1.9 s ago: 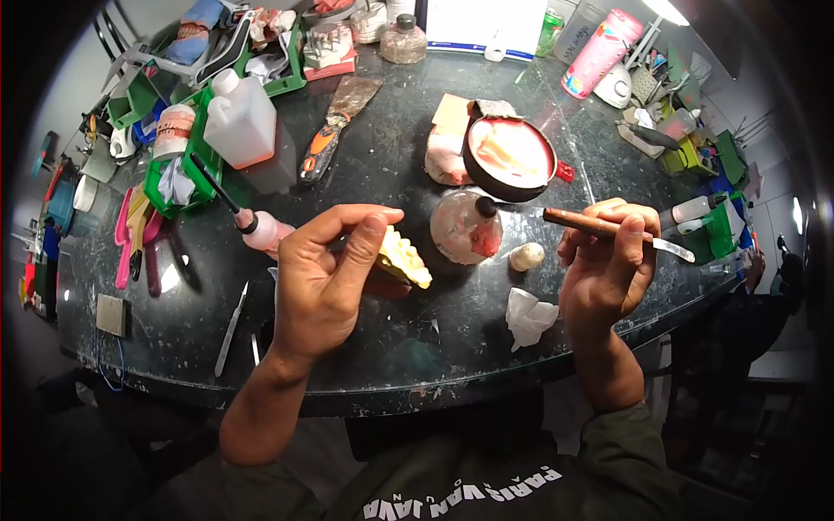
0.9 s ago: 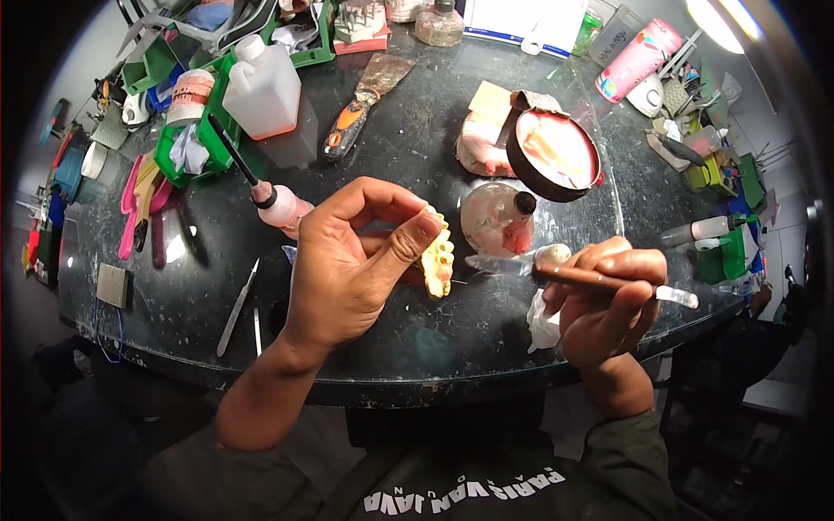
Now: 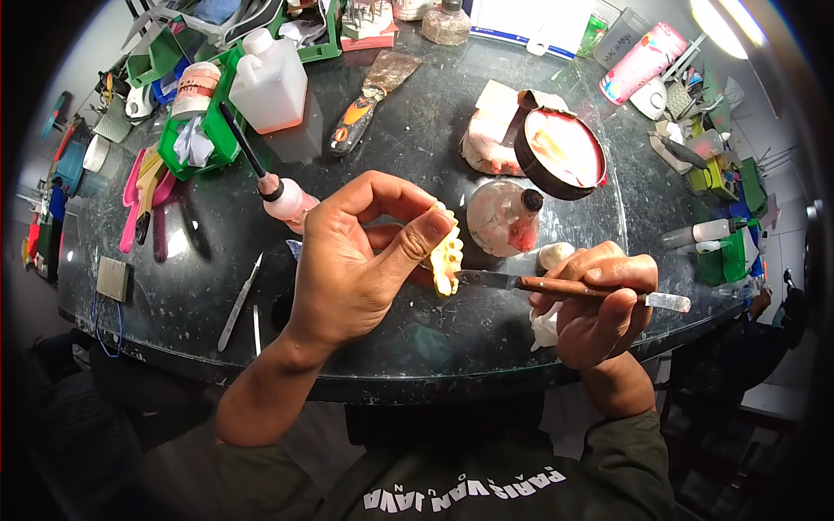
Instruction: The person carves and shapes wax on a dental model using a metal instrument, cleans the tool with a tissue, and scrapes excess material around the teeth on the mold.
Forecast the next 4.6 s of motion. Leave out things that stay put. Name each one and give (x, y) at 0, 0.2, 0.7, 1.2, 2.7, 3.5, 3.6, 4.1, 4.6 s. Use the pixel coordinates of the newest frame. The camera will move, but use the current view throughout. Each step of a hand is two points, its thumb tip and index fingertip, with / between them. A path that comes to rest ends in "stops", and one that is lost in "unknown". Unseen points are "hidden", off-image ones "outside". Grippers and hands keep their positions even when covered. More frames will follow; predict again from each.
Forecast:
yellow dental model: (446, 253) (444, 247) (443, 224) (453, 235) (459, 246) (452, 222) (450, 218) (445, 211) (443, 209)
wooden-handled wax knife: (571, 288) (617, 254) (627, 235) (576, 271) (680, 224) (623, 196) (612, 194) (568, 201) (567, 201)
left hand: (445, 220)/(434, 206) (442, 209)/(444, 194) (462, 274)/(444, 174) (458, 293)/(453, 177) (468, 300)/(469, 199) (467, 270)/(452, 179) (465, 266)/(451, 177) (459, 254)/(448, 170) (458, 251)/(442, 163)
right hand: (632, 305)/(599, 266) (678, 276)/(644, 240) (682, 249)/(651, 226) (636, 283)/(603, 251) (723, 238)/(696, 216) (606, 186)/(612, 160) (596, 196)/(601, 164) (581, 213)/(557, 183) (620, 205)/(617, 175)

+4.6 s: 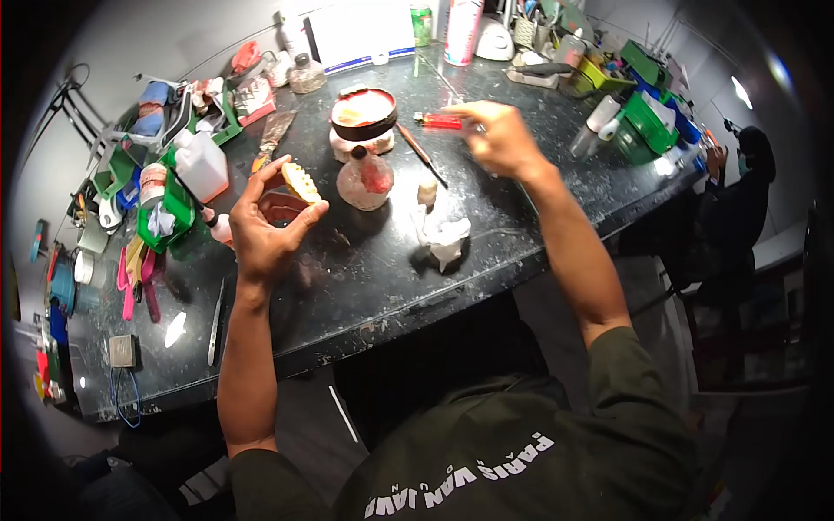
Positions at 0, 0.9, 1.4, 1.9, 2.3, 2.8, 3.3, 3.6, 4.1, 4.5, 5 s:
yellow dental model: (301, 184) (316, 196) (311, 194) (309, 194) (309, 190) (316, 194) (325, 200) (338, 233) (315, 215) stops
thin metal carving instrument: hidden (485, 127) (491, 77) (496, 88) (474, 102) (459, 108) (448, 120) (441, 128) (431, 147) (439, 133) (425, 139)
left hand: (322, 205)/(290, 159) (341, 219)/(303, 163) (336, 215)/(296, 162) (334, 214)/(296, 164) (333, 211)/(295, 161) (339, 216)/(302, 163) (343, 223)/(313, 169) (343, 257)/(333, 205) (320, 235)/(309, 193) (324, 230)/(303, 189) (323, 230)/(299, 189)
right hand: (465, 129)/(447, 109) (496, 137)/(501, 138) (467, 74)/(473, 75) (495, 74)/(482, 83) (482, 92)/(466, 99) (461, 99)/(450, 107) (448, 110)/(440, 117) (441, 118)/(434, 127) (423, 143)/(418, 141) (431, 125)/(430, 130) (420, 135)/(419, 137)

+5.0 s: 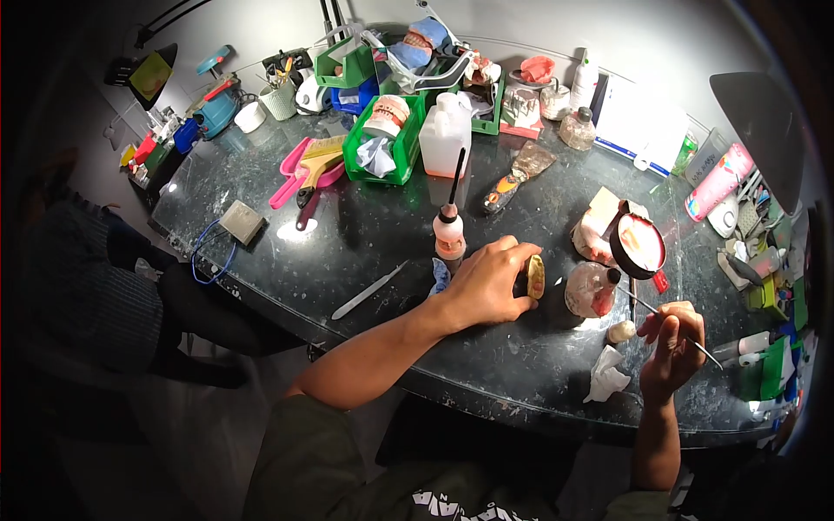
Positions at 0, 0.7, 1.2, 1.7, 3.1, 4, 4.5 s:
thin metal carving instrument: (671, 323) (677, 327) (674, 325) (675, 325) (685, 321) (682, 318) (651, 335)
crumpled white tissue: (606, 376) (606, 376) (606, 376) (606, 376) (606, 376) (584, 333) (589, 369)
left hand: (531, 301)/(538, 251) (529, 302)/(533, 245) (530, 301)/(527, 233) (556, 348)/(553, 336) (564, 420)/(616, 389) (574, 326)/(571, 310) (583, 358)/(588, 349)
right hand: (673, 320)/(666, 314) (677, 319)/(671, 315) (671, 320)/(666, 314) (667, 320)/(669, 313) (672, 310)/(668, 300) (689, 301)/(670, 315) (630, 333)/(627, 336)

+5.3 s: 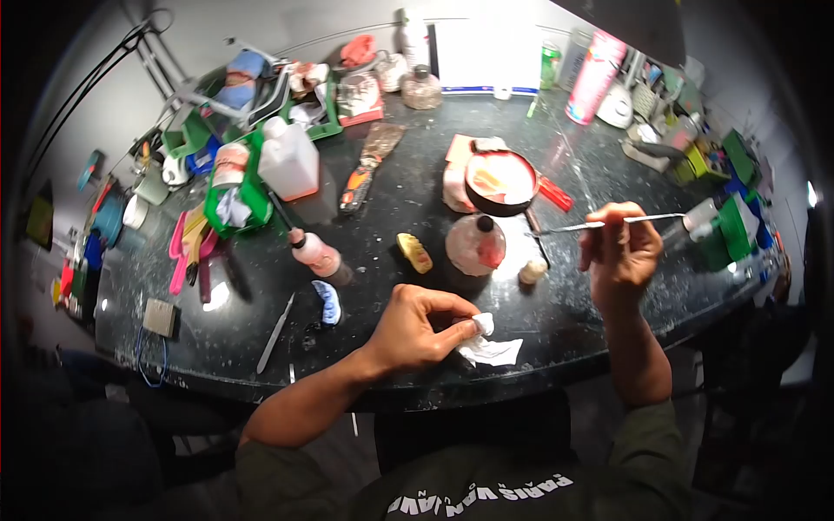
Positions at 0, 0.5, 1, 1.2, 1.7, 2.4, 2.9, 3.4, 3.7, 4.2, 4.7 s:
thin metal carving instrument: (609, 223) (571, 231) (574, 235) (576, 235) (577, 236) (547, 281) (551, 292) (621, 228) (614, 224) (603, 222) (587, 196)
crumpled white tissue: (486, 343) (479, 341) (473, 332) (457, 313) (447, 305) (460, 324) (474, 335) (474, 342) (473, 333) (477, 326) (479, 326)
left hand: (472, 327)/(477, 321) (472, 325)/(474, 314) (461, 313)/(455, 306) (444, 292)/(434, 284) (435, 285)/(421, 275) (474, 313)/(480, 299) (473, 324)/(483, 312) (466, 338)/(480, 331) (468, 319)/(473, 313) (469, 313)/(466, 308) (468, 314)/(465, 307)
right hand: (618, 214)/(600, 215) (560, 230)/(551, 222) (557, 228)/(548, 225) (557, 231)/(549, 229) (557, 234)/(549, 231) (514, 308)/(517, 301) (518, 323)/(525, 311) (602, 225)/(593, 239) (607, 218)/(590, 219) (594, 218)/(580, 208) (577, 189)/(566, 188)

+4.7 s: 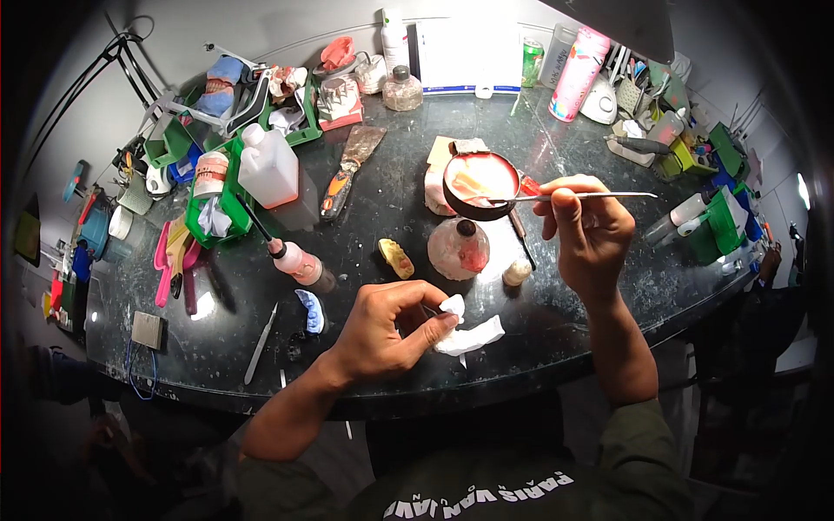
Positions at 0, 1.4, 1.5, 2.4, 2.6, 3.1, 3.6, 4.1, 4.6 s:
thin metal carving instrument: (571, 197) (550, 228) (551, 227) (536, 274) (532, 286) (547, 291) (613, 246) (615, 255) (595, 231)
crumpled white tissue: (464, 331) (450, 301) (450, 300) (449, 313) (462, 336) (451, 337) (468, 355) (489, 324) (489, 324)
left hand: (451, 321)/(448, 313) (429, 311)/(426, 294) (430, 310)/(426, 295) (441, 314)/(444, 307) (451, 325)/(457, 317) (445, 325)/(448, 320) (470, 344)/(470, 338) (443, 314)/(414, 327) (362, 241)/(354, 273)
right hand: (560, 190)/(549, 189) (545, 226)/(531, 220) (545, 226)/(531, 220) (498, 290)/(498, 294) (495, 305)/(499, 302) (522, 301)/(530, 295) (598, 239)/(584, 244) (599, 242)/(585, 245) (620, 234)/(587, 215)

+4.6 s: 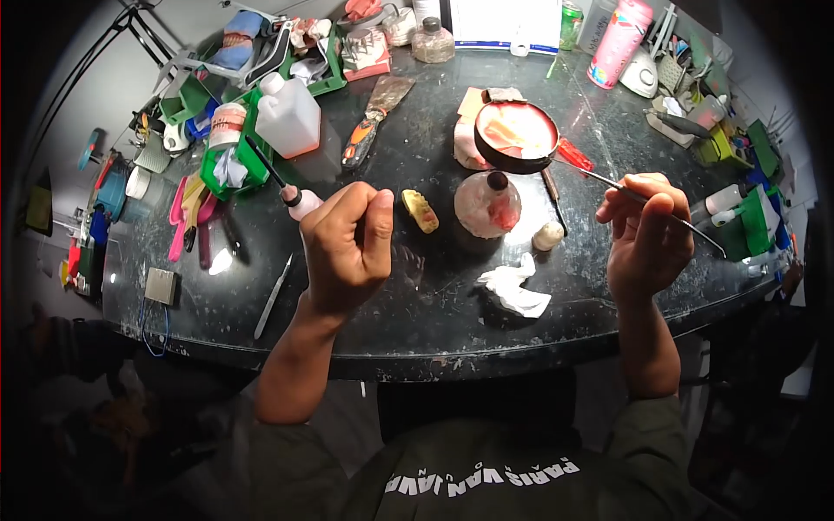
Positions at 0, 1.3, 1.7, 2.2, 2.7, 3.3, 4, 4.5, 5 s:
yellow dental model: (420, 210) (420, 210) (424, 206) (432, 215) (439, 225) (444, 233) (446, 235) (442, 228) (449, 226)
thin metal carving instrument: (640, 198) (615, 161) (612, 154) (616, 183) (553, 229) (536, 241) (539, 240) (571, 219) (551, 232)
left hand: (381, 187)/(372, 223) (431, 233)/(409, 175) (436, 230)/(415, 172) (450, 239)/(426, 175) (448, 254)/(430, 183) (452, 260)/(437, 189) (452, 260)/(439, 191) (452, 254)/(436, 187) (458, 266)/(439, 183)
right hand: (667, 205)/(631, 180) (625, 161)/(602, 149) (624, 147)/(603, 143) (643, 175)/(610, 171) (555, 226)/(550, 224) (535, 249)/(528, 237) (535, 247)/(531, 236) (574, 224)/(568, 210) (556, 235)/(550, 227)

